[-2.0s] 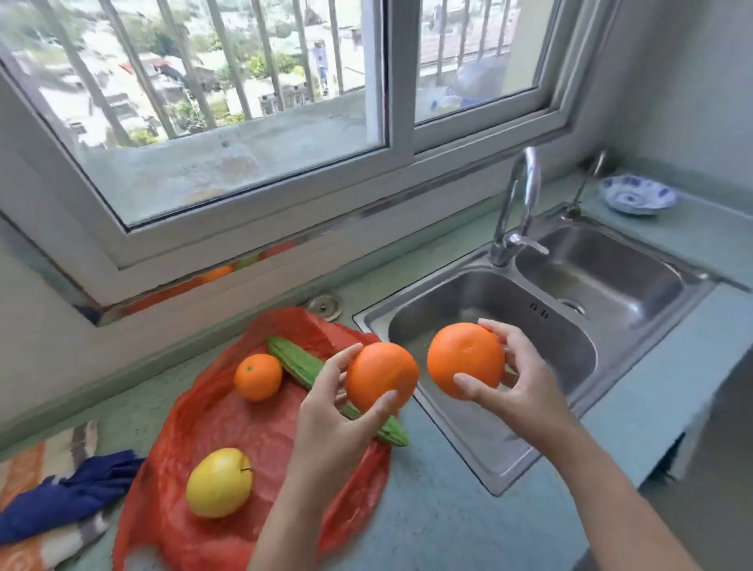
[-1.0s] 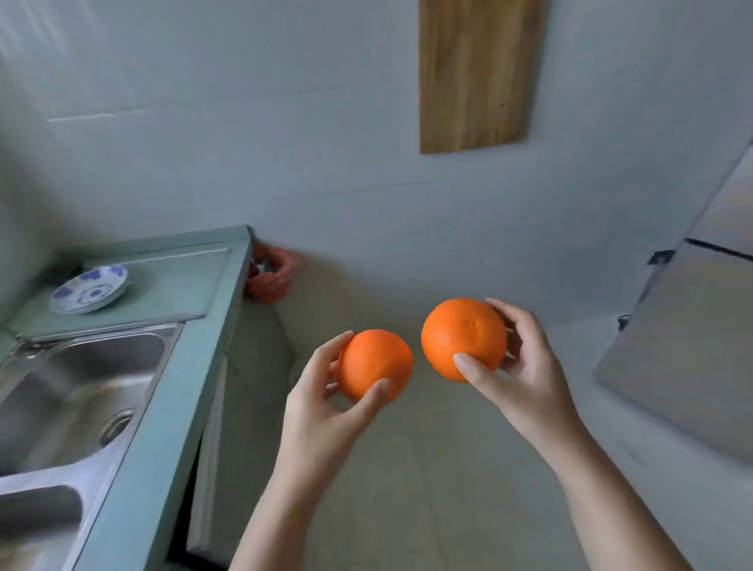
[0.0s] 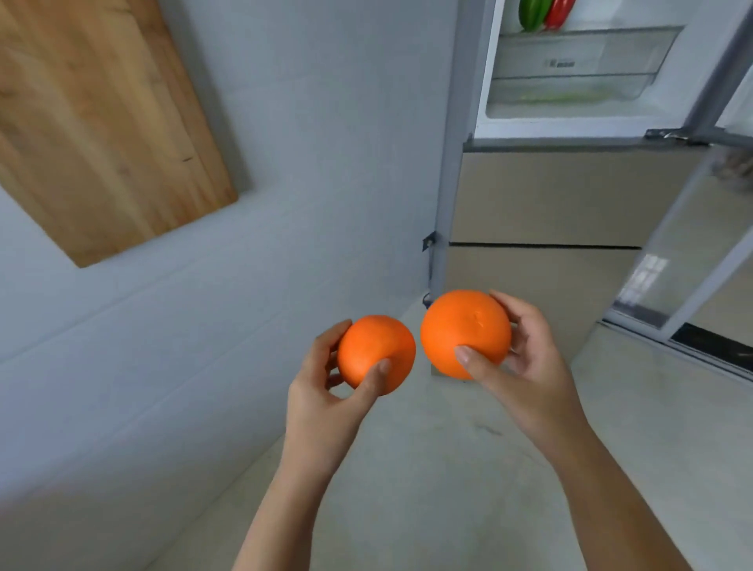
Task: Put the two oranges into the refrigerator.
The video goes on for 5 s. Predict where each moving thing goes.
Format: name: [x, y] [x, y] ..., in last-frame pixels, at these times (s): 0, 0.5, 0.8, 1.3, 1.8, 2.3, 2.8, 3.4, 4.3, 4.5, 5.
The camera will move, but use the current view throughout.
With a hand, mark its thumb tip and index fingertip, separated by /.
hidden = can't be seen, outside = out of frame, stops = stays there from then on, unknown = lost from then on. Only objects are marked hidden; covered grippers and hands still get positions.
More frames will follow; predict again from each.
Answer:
small orange: [376, 354] [509, 213] [581, 133] [595, 66] outside outside outside outside outside stops
large orange: [466, 334] [577, 212] [642, 127] [649, 65] outside outside outside outside outside stops
left hand: [388, 370]/[362, 325] [515, 222]/[496, 198] [586, 145]/[565, 123] [600, 82]/[586, 58] [610, 3]/outside outside outside outside outside outside outside
right hand: [461, 359]/[485, 295] [573, 224]/[595, 194] [638, 139]/[654, 114] [641, 77]/[663, 54] outside outside outside outside outside outside outside

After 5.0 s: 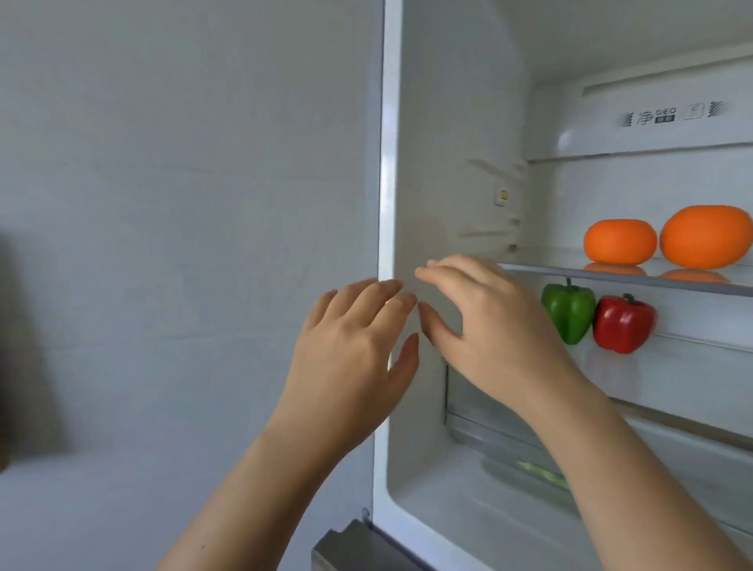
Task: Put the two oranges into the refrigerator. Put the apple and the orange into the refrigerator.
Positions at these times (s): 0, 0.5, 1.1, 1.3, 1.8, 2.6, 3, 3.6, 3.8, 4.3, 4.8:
left hand: [405, 336]/[402, 310] outside unknown
right hand: [422, 307]/[421, 279] outside unknown

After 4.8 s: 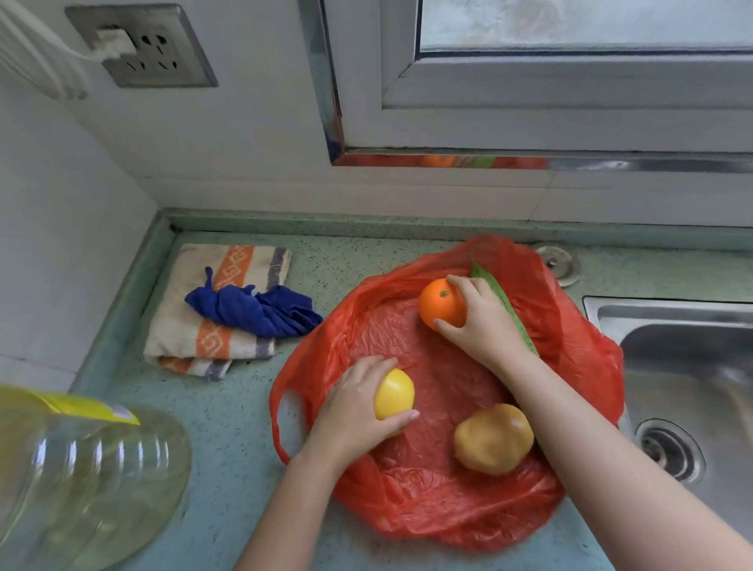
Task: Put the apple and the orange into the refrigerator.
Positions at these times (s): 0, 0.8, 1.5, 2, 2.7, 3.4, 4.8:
yellow apple: [392, 396] [387, 402] outside hidden hidden hidden hidden
orange with green stem: [444, 304] [471, 332] outside hidden hidden hidden hidden
left hand: [420, 407]/[400, 348] [425, 433]/[389, 355] outside unknown
right hand: [433, 321]/[449, 275] [455, 367]/[480, 296] outside unknown

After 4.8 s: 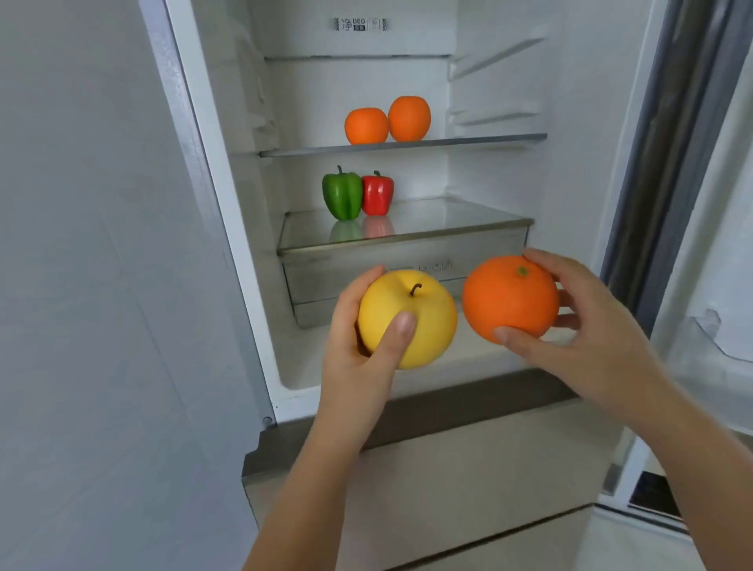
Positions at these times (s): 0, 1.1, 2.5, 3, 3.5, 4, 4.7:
yellow apple: [407, 318] [366, 95] [338, 119] [336, 119] [336, 119] [336, 119] hidden
orange with green stem: [509, 299] [453, 96] [448, 111] [447, 112] [447, 112] [447, 112] hidden
left hand: [417, 314]/[389, 263] [382, 72]/[355, 55] [355, 119]/[328, 79] [348, 108]/[314, 63] [360, 178]/[353, 158] [345, 292]/[338, 274] outside
right hand: [499, 337]/[520, 248] [445, 110]/[456, 60] [442, 119]/[445, 79] [448, 92]/[457, 53] [405, 162]/[402, 143] [376, 283]/[369, 256] [265, 537]/[232, 491]

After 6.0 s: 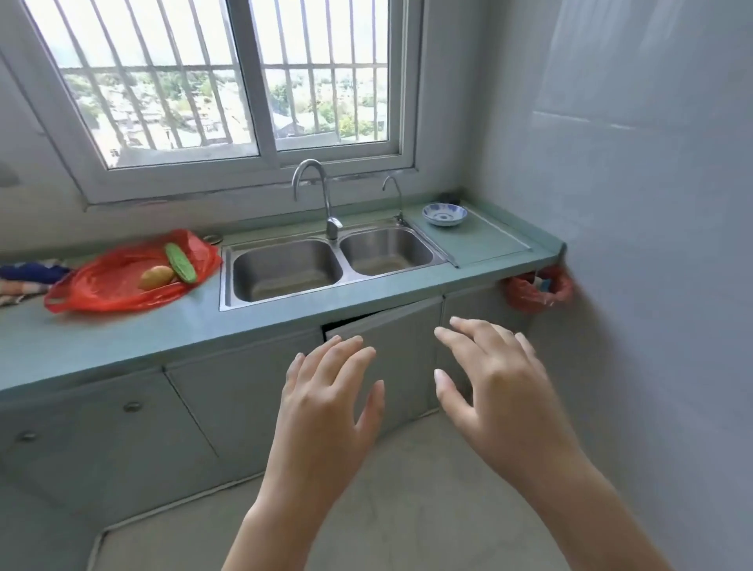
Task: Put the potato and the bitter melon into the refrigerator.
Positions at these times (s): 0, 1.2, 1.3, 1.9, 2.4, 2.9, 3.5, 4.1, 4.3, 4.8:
potato: [156, 277] [156, 277] [156, 277] [156, 277] [157, 275] [165, 285] [158, 284] [146, 252] [142, 241] [143, 236]
green bitter melon: [180, 263] [180, 263] [180, 263] [180, 263] [180, 263] [178, 260] [178, 260] [182, 241] [180, 231] [175, 224]
left hand: [376, 381]/[371, 356] [107, 241]/[104, 235] [92, 235]/[91, 231] [110, 232]/[110, 231] [151, 261]/[145, 257] [163, 276]/[156, 267] [158, 272]/[147, 266] [147, 241]/[135, 234] [140, 231]/[132, 222] [133, 230]/[132, 216]
right hand: [441, 369]/[440, 334] [147, 224]/[150, 214] [131, 221]/[138, 215] [150, 231]/[152, 224] [167, 254]/[168, 246] [172, 267]/[176, 256] [174, 269]/[176, 254] [175, 247]/[179, 232] [173, 238]/[176, 219] [157, 232]/[173, 215]

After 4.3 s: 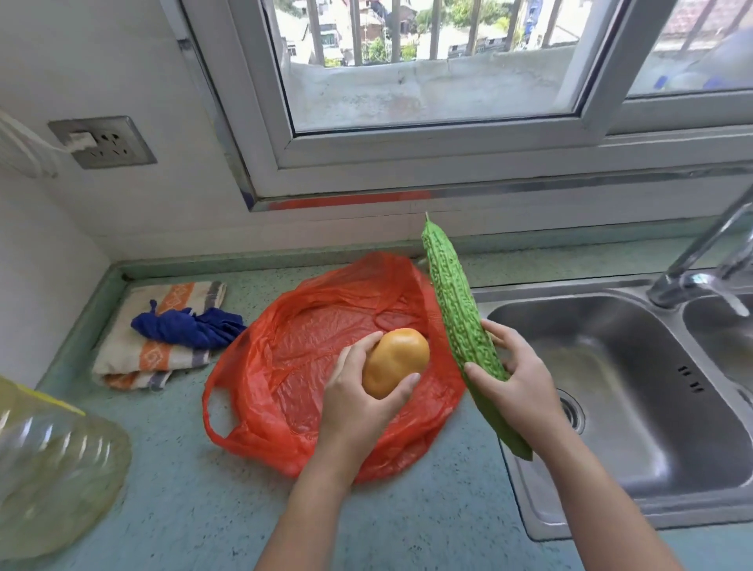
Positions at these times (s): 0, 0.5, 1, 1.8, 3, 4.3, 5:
potato: [395, 363] [431, 404] outside hidden hidden hidden hidden
green bitter melon: [468, 337] [540, 408] outside hidden hidden hidden hidden
left hand: [422, 379]/[389, 332] [454, 445]/[435, 375] outside unknown
right hand: [462, 367]/[474, 319] [515, 455]/[556, 396] outside unknown

